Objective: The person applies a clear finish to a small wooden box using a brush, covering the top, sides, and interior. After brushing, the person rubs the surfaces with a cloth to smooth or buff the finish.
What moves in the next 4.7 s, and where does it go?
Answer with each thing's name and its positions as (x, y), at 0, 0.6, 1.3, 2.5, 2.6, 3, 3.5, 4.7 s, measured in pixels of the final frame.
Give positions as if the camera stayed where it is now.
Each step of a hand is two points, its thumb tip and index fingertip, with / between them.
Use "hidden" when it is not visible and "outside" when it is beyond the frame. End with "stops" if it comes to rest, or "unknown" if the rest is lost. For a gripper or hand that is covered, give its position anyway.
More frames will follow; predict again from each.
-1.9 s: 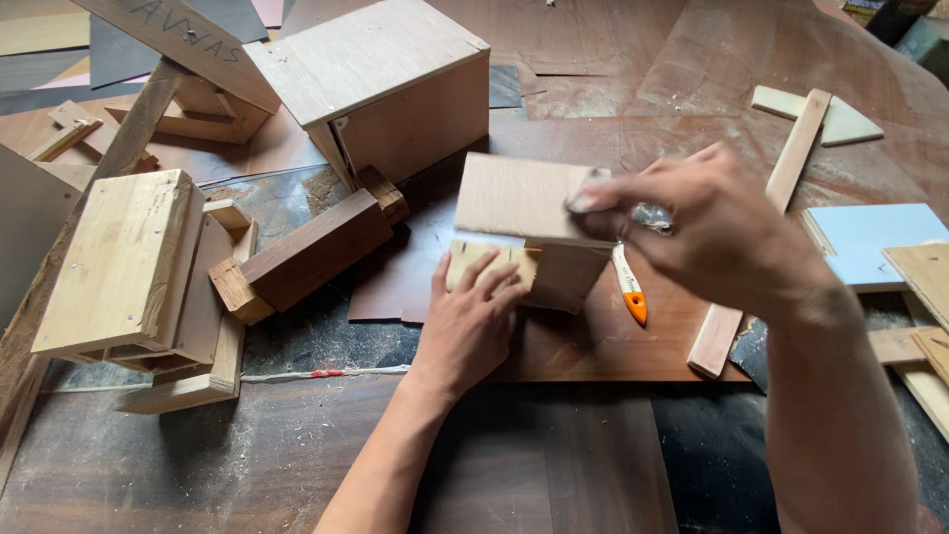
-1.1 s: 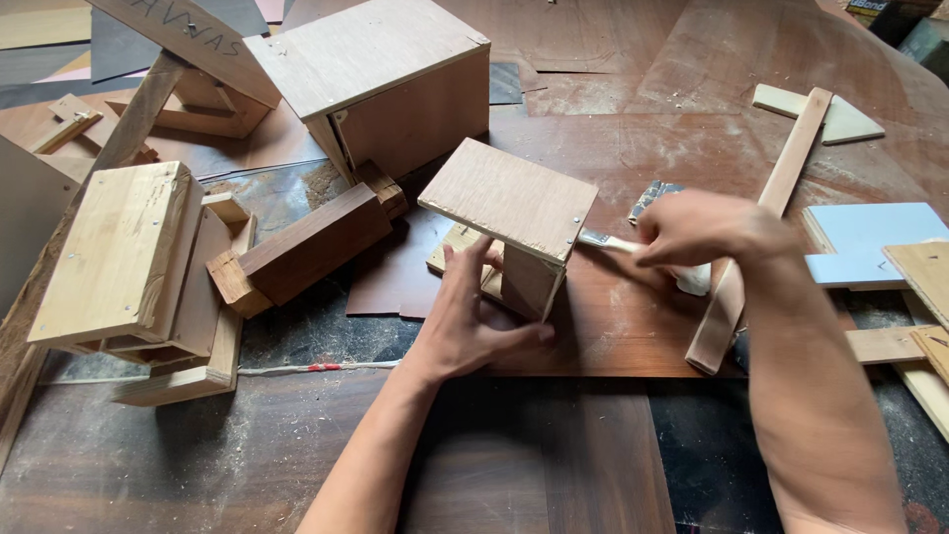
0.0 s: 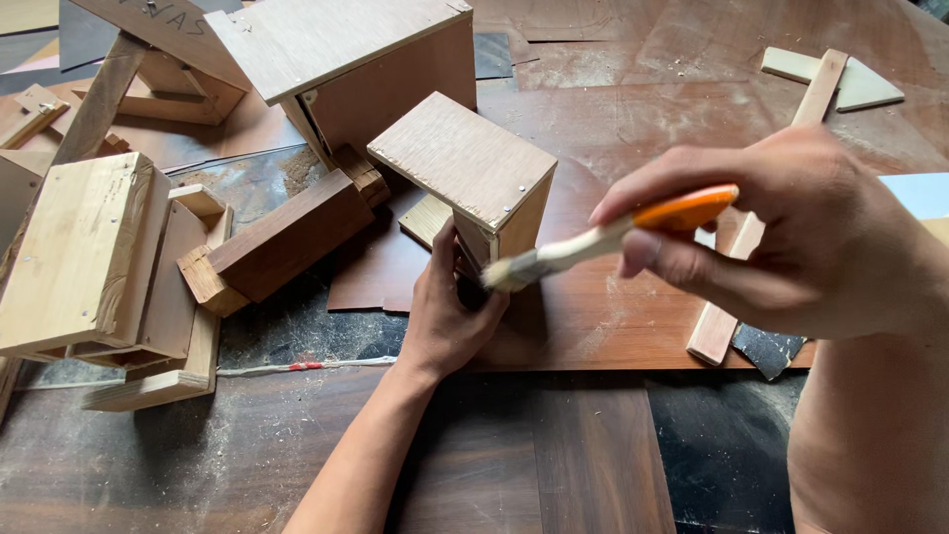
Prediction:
small plywood box: (466, 185) (464, 187) (468, 185) (469, 187) (469, 189) (475, 192) (484, 215) (475, 199)
orange-tipped paintbrush: (608, 237) (621, 198) (622, 238) (601, 217) (606, 253) (607, 193) (627, 143) (567, 198)
left hand: (505, 289)/(461, 207) (509, 284)/(462, 208) (506, 290)/(461, 208) (491, 270)/(468, 208) (508, 286)/(470, 211) (503, 274)/(442, 205) (437, 282)/(419, 205) (468, 264)/(459, 249)
right hand: (644, 228)/(619, 205) (632, 191)/(611, 171) (633, 240)/(600, 208) (614, 227)/(587, 198) (618, 253)/(587, 230) (645, 199)/(621, 175) (668, 204)/(629, 166) (619, 178)/(572, 174)

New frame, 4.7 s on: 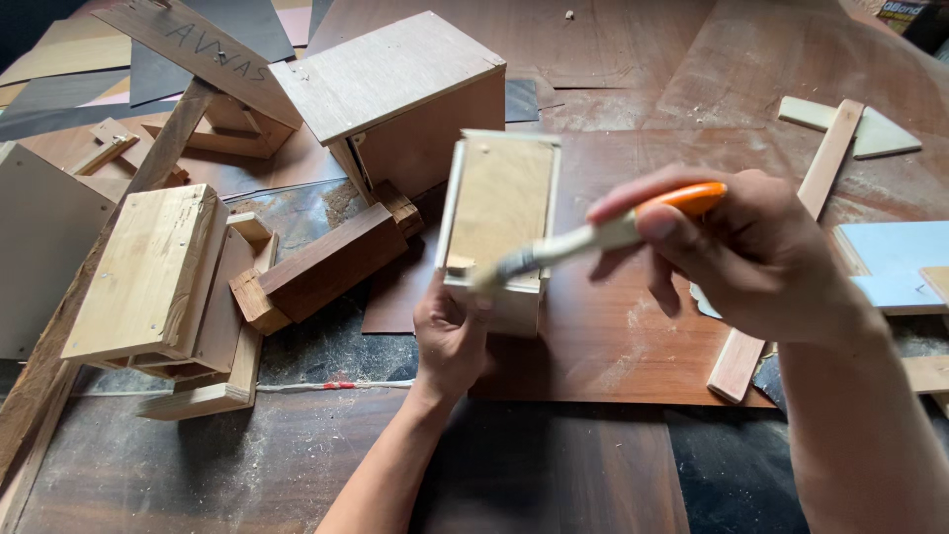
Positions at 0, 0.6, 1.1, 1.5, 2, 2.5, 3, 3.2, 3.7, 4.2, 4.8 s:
small plywood box: (500, 227) (520, 263) (524, 266) stops
orange-tipped paintbrush: (596, 237) (584, 213) (599, 156) (586, 184) (603, 201) (663, 155) (637, 203) (684, 151) (675, 170) (669, 172) (646, 243)
left hand: (492, 288)/(483, 273) (491, 293)/(489, 254) (485, 293)/(493, 264) (482, 297)/(499, 280) (475, 294)/(495, 282) stops
right hand: (638, 214)/(595, 209) (639, 175)/(599, 191) (628, 142)/(607, 149) (630, 156)/(597, 179) (645, 165)/(611, 190) (679, 141)/(658, 157) (675, 174)/(641, 202) (707, 137)/(681, 163) (696, 139)/(685, 166) (693, 147)/(675, 175) (701, 185)/(647, 222)

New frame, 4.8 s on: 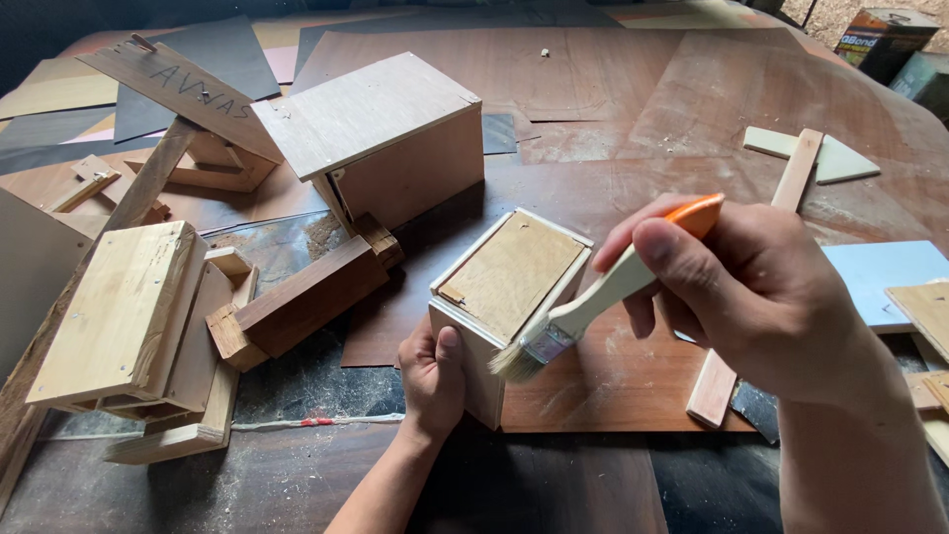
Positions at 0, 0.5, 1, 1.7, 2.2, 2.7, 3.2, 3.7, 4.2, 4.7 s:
orange-tipped paintbrush: (611, 286) (594, 274) (588, 281) (623, 190) (636, 187) (639, 188) (618, 203) (603, 215) (581, 260) (586, 235)
left hand: (449, 331)/(471, 313) (450, 331)/(468, 313) (452, 332)/(471, 314) (453, 329)/(473, 316) (450, 332)/(471, 315) (454, 330)/(474, 316) (446, 334)/(469, 321) (442, 331)/(462, 313) (440, 329)/(458, 320) (472, 372)/(387, 290)
right hand: (660, 231)/(613, 264) (644, 210)/(606, 247) (635, 217)/(596, 257) (634, 163)/(622, 181) (655, 153)/(644, 186) (656, 155)/(647, 174) (640, 171)/(622, 196) (627, 188)/(605, 220) (621, 218)/(588, 245) (628, 199)/(599, 228)

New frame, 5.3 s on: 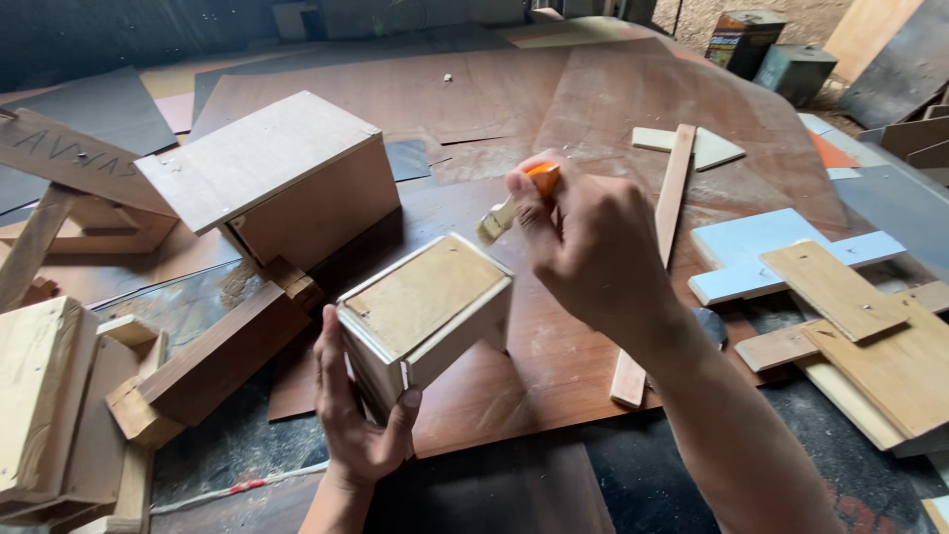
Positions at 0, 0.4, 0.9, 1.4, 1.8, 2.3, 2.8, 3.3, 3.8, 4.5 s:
small plywood box: (423, 319) (390, 302) (386, 305) (385, 306) (387, 307) (408, 305) (415, 306) (415, 309) (411, 307) (398, 313)
orange-tipped paintbrush: (512, 209) (510, 194) (452, 221) (466, 239) (453, 227) (467, 253) (449, 213) (444, 247) (441, 277) (402, 285)
left hand: (412, 385)/(328, 312) (354, 344)/(294, 295) (320, 342)/(299, 300) (323, 341)/(300, 302) (326, 339)/(306, 302) (337, 336)/(334, 309) stops
right hand: (514, 194)/(519, 219) (524, 164)/(521, 189) (467, 222)/(458, 217) (468, 215)/(461, 211) (466, 217)/(462, 213) (472, 221)/(461, 229) (474, 219)/(460, 229) (465, 225)/(454, 248) (454, 245)/(437, 259) (423, 272)/(402, 276)

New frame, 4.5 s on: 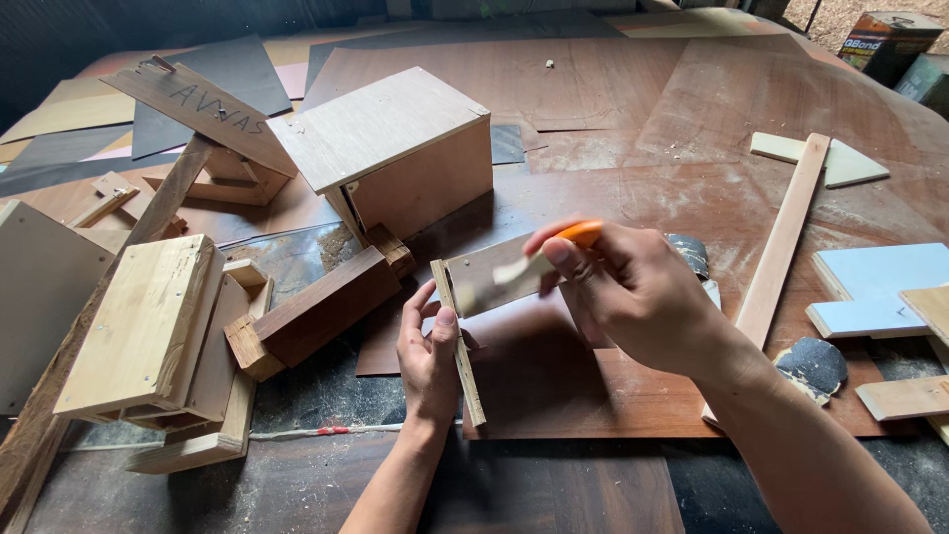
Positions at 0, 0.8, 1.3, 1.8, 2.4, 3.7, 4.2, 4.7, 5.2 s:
small plywood box: (497, 294) (514, 307) (517, 297) (509, 300) (524, 299) (521, 305) (537, 312) (569, 318) (533, 323)
orange-tipped paintbrush: (531, 266) (518, 253) (523, 319) (524, 297) (613, 232) (622, 225) (615, 253) (621, 259) (566, 268)
left hand: (449, 310)/(440, 281) (423, 317)/(450, 279) (424, 315)/(451, 283) (428, 309)/(453, 280) (427, 308)/(455, 281) (425, 305)/(459, 290) (451, 318)/(441, 277) (531, 379)/(491, 275) (503, 333)/(468, 308)
right hand: (557, 255)/(529, 257) (560, 255)/(528, 247) (541, 305)/(514, 315) (562, 288)/(524, 280) (633, 194)/(617, 217) (631, 208)/(618, 231) (629, 207)/(620, 238) (635, 206)/(630, 238) (583, 260)/(569, 271)

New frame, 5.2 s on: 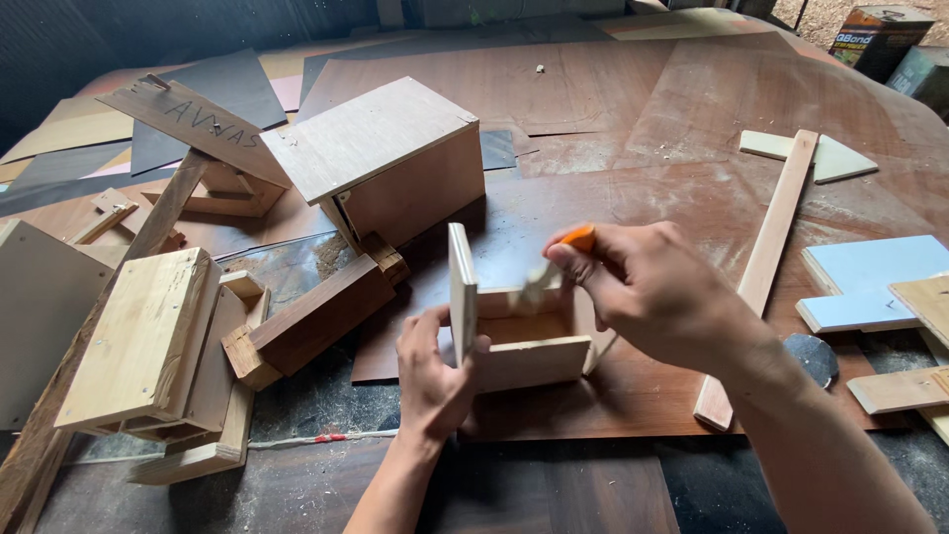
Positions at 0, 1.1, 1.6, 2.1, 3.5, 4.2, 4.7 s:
small plywood box: (522, 326) (531, 341) (539, 335) (567, 345) (535, 326) (506, 331) (530, 375)
orange-tipped paintbrush: (550, 271) (556, 313) (576, 274) (633, 263) (632, 249) (560, 262) (527, 299)
left hand: (491, 337)/(458, 314) (484, 352)/(478, 310) (507, 368)/(467, 310) (513, 361)/(473, 314) (508, 392)/(442, 292) (447, 338)/(428, 278) (432, 334)/(482, 303)
right hand: (566, 263)/(554, 274) (554, 310)/(553, 326) (578, 284)/(583, 296) (642, 259)/(625, 258) (636, 262)/(626, 248) (584, 289)/(565, 271) (545, 317)/(537, 306)

